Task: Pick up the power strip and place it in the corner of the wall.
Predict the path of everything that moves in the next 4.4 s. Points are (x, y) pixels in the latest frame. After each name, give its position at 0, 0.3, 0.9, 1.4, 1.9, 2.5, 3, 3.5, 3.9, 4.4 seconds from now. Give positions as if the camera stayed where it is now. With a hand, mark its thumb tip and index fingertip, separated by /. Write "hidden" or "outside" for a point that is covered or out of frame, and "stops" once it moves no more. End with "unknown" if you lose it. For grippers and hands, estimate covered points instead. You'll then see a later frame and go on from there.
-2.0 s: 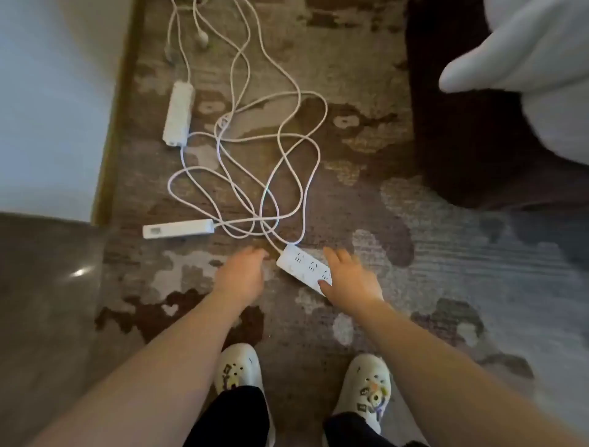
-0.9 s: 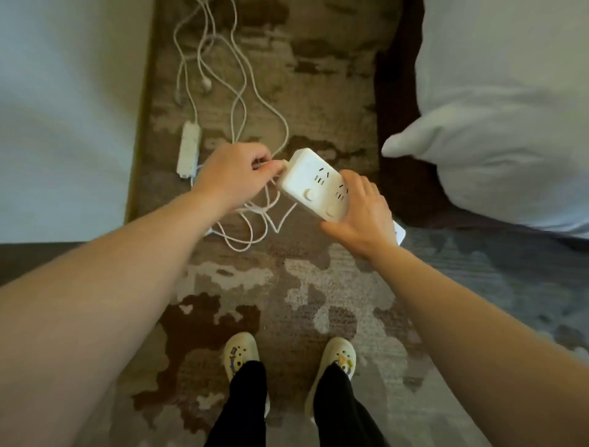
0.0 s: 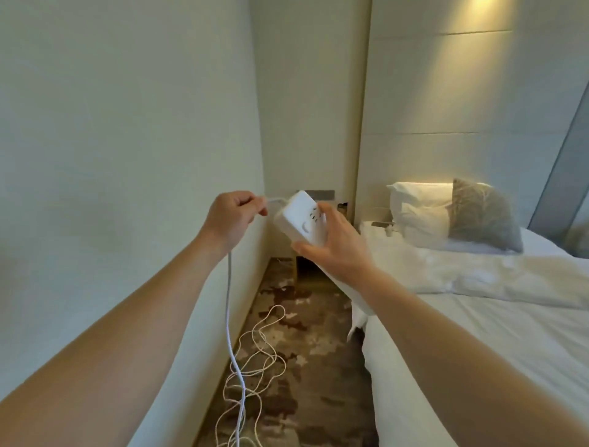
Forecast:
white power strip: (318, 238) (323, 260) (327, 150) (323, 182) (296, 176) (275, 152) (268, 183) (272, 237) (272, 263) (269, 274)
white power strip cable: (228, 304) (259, 314) (266, 174) (285, 204) (267, 203) (256, 174) (260, 209) (259, 256) (262, 286) (261, 296)
left hand: (262, 196)/(265, 215) (264, 242)/(274, 255) (290, 88)/(294, 101) (291, 161)/(295, 167) (269, 176)/(273, 178) (256, 140)/(260, 143) (251, 201)/(254, 203) (256, 255)/(259, 259) (261, 285)/(261, 288) (261, 293)/(262, 297)
right hand: (296, 241)/(316, 204) (296, 251)/(312, 225) (314, 128)/(326, 121) (310, 171)/(316, 164) (284, 169)/(288, 164) (269, 148)/(270, 142) (263, 193)/(257, 189) (270, 251)/(260, 247) (273, 276)/(262, 274) (270, 284)/(261, 284)

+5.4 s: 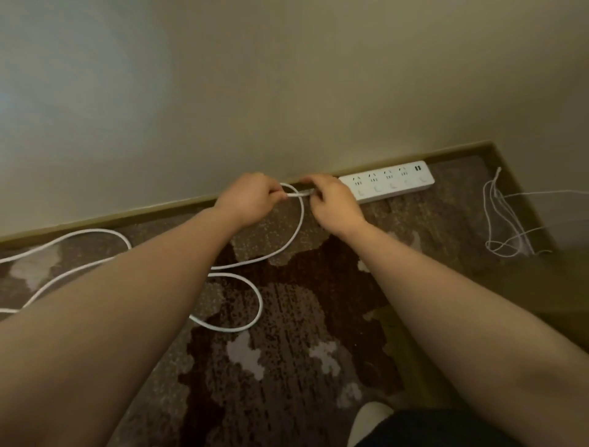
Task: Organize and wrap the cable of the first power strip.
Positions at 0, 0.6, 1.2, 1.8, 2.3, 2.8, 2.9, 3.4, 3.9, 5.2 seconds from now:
white power strip cable: (281, 195) (249, 175) (238, 115) outside outside (317, 91) (318, 94) (368, 112) (395, 117) (333, 157)
left hand: (284, 191)/(283, 195) (178, 190)/(174, 205) (201, 126)/(206, 148) (191, 29)/(220, 72) (191, 126)/(206, 151) (307, 128)/(312, 162) (311, 132)/(315, 167) (237, 202)/(236, 224) (205, 228)/(205, 247) (300, 191)/(292, 203)
right hand: (312, 194)/(301, 180) (346, 161)/(344, 168) (277, 126)/(299, 153) (310, 56)/(302, 116) (380, 61)/(360, 104) (319, 84)/(293, 118) (319, 82)/(308, 120) (368, 92)/(361, 106) (398, 75)/(380, 92) (322, 127)/(314, 144)

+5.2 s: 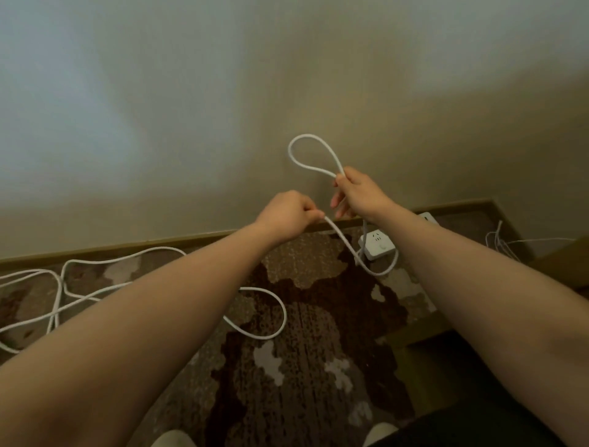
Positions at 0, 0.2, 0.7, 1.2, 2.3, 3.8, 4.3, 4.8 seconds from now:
white power strip cable: (345, 194) (341, 201) (340, 190) (351, 171) (359, 174) (370, 164) (382, 172) (370, 169)
left hand: (322, 214)/(316, 222) (324, 201)/(317, 213) (316, 188)/(311, 199) (299, 130)/(306, 145) (277, 203)/(285, 215) (335, 247)/(334, 257) (255, 248)/(257, 257) (306, 246)/(304, 256)
right hand: (339, 176)/(333, 186) (333, 186)/(328, 197) (332, 177)/(327, 188) (342, 164)/(341, 183) (355, 169)/(352, 183) (363, 148)/(356, 162) (378, 152)/(371, 164) (364, 155)/(358, 165)

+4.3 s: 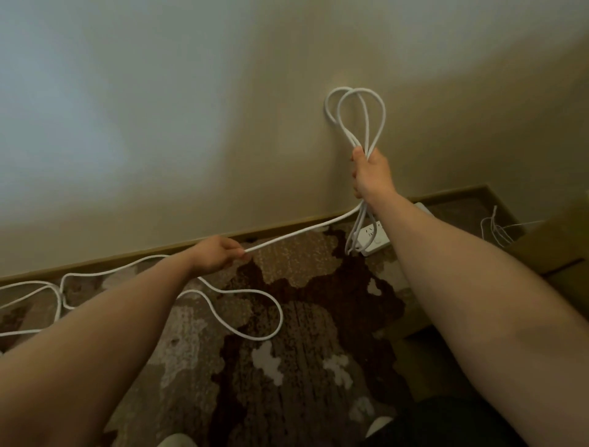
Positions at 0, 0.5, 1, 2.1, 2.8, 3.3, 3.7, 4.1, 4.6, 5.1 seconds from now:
white power strip cable: (364, 166) (351, 163) (340, 167) (337, 178) (343, 177) (345, 177) (348, 175) (333, 177) (339, 169) (343, 167)
left hand: (243, 250)/(246, 259) (293, 245)/(292, 255) (281, 236)/(279, 245) (250, 185)/(247, 204) (224, 193)/(225, 212) (268, 185)/(278, 195) (255, 194)/(265, 203) (313, 195)/(317, 206) (316, 204)/(322, 215) (312, 254)/(315, 262)
right hand: (358, 146)/(352, 158) (345, 149)/(340, 160) (327, 154)/(326, 169) (320, 161)/(323, 183) (326, 162)/(337, 184) (343, 148)/(338, 183) (344, 151)/(334, 179) (322, 159)/(316, 180) (321, 156)/(324, 176) (326, 149)/(329, 167)

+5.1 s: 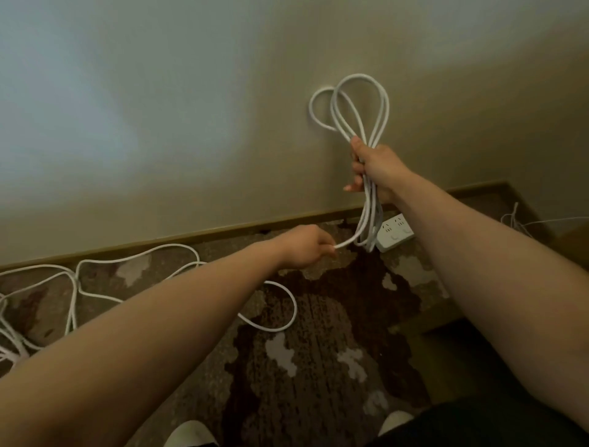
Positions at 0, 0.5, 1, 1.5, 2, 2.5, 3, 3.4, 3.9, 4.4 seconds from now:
white power strip cable: (368, 157) (390, 156) (361, 179) (350, 188) (352, 184) (372, 173) (379, 171) (360, 176) (379, 157) (380, 154)
left hand: (333, 245)/(335, 253) (245, 249)/(248, 256) (349, 206)/(345, 210) (336, 194)/(320, 201) (277, 167)/(278, 177) (242, 203)/(242, 215) (311, 171)/(319, 185) (328, 185)/(331, 202) (281, 213)/(289, 226) (296, 232)/(302, 241)
right hand: (350, 137)/(353, 157) (380, 132)/(378, 150) (341, 162)/(351, 188) (326, 172)/(334, 194) (325, 173)/(342, 195) (357, 149)/(359, 178) (365, 143)/(361, 178) (328, 176)/(350, 181) (360, 145)/(359, 160) (367, 138)/(366, 154)

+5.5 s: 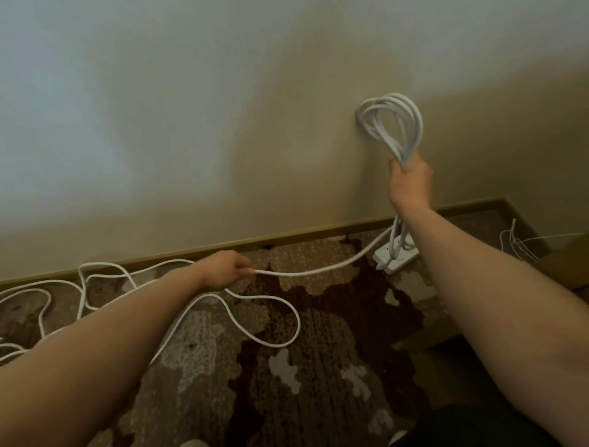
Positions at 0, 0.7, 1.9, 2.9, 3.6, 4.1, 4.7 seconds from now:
white power strip cable: (402, 170) (356, 201) (370, 191) (392, 178) (372, 196) (378, 187) (366, 183)
left hand: (256, 270)/(254, 280) (341, 195)/(327, 208) (304, 190)/(305, 205) (238, 195)/(238, 214) (272, 172)/(284, 189) (270, 190)/(280, 196) (340, 201)/(344, 213)
right hand: (392, 154)/(390, 160) (335, 184)/(335, 205) (341, 189)/(355, 197) (369, 166)/(377, 178) (347, 191)/(354, 203) (357, 177)/(364, 188) (345, 165)/(346, 187)

